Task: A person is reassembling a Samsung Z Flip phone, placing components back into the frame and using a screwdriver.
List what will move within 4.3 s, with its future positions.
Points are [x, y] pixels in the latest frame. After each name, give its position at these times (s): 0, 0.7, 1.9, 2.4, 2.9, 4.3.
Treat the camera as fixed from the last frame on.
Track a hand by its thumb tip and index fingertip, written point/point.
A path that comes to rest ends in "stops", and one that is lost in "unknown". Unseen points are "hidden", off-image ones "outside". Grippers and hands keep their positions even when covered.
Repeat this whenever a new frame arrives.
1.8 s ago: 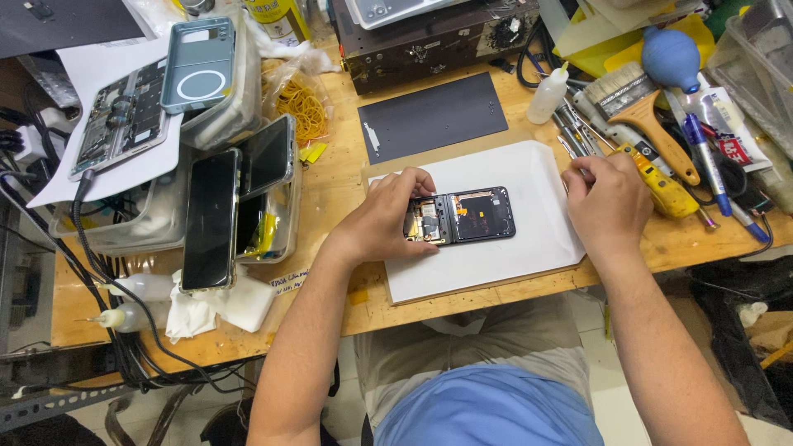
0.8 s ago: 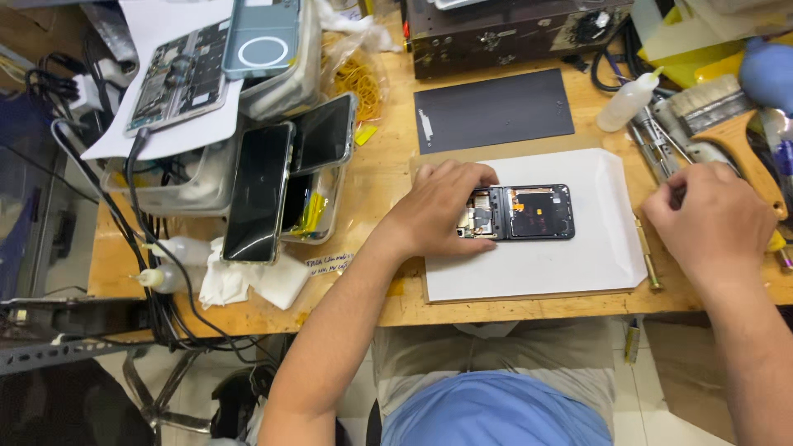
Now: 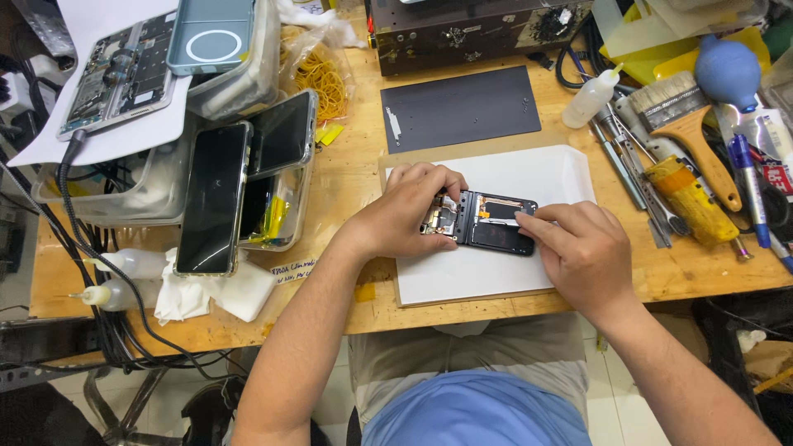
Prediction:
right hand: [529, 231]/[521, 225] [548, 223]/[517, 226] [528, 227]/[520, 220] [522, 228]/[517, 223] [529, 222]/[522, 217] [523, 215]/[520, 218]

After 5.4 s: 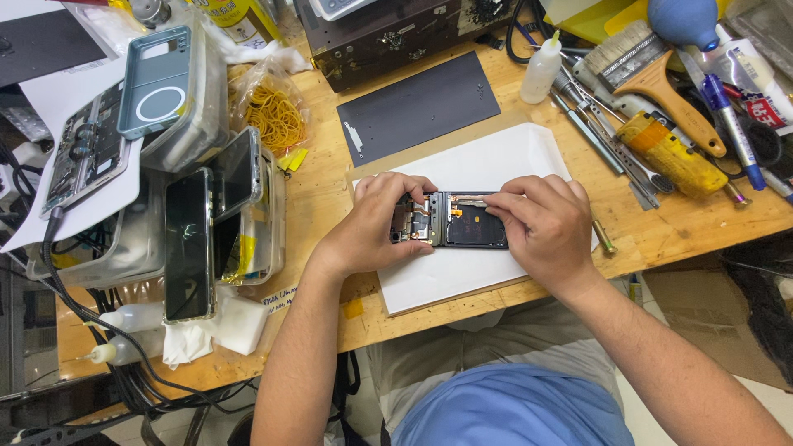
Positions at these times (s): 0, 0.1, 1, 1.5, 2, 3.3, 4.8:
left hand: [433, 258]/[421, 210] [433, 258]/[421, 210] [438, 225]/[439, 213] [440, 224]/[440, 211] [439, 222]/[439, 211] [441, 224]/[434, 205] [439, 224]/[430, 200]

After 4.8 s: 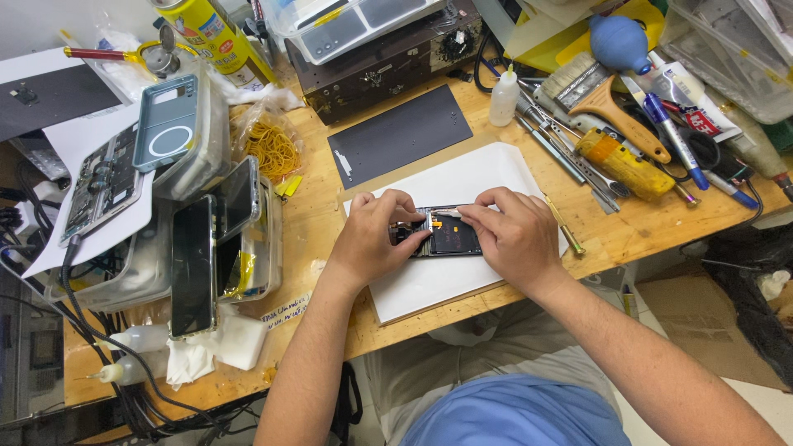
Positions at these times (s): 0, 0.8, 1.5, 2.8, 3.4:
flat metal scalpel: [450, 212] [451, 214] [515, 181] [498, 180] [498, 180]
gold precision screwdriver: [565, 228] [565, 228] hidden [513, 193] [488, 215]
left hand: [423, 238]/[412, 216] [426, 243]/[418, 217] [438, 271]/[426, 217] [435, 267]/[413, 218] [432, 266]/[415, 211]
right hand: [468, 217]/[465, 216] [469, 219]/[467, 217] [545, 188]/[539, 178] [512, 192]/[553, 150] [484, 227]/[502, 196]

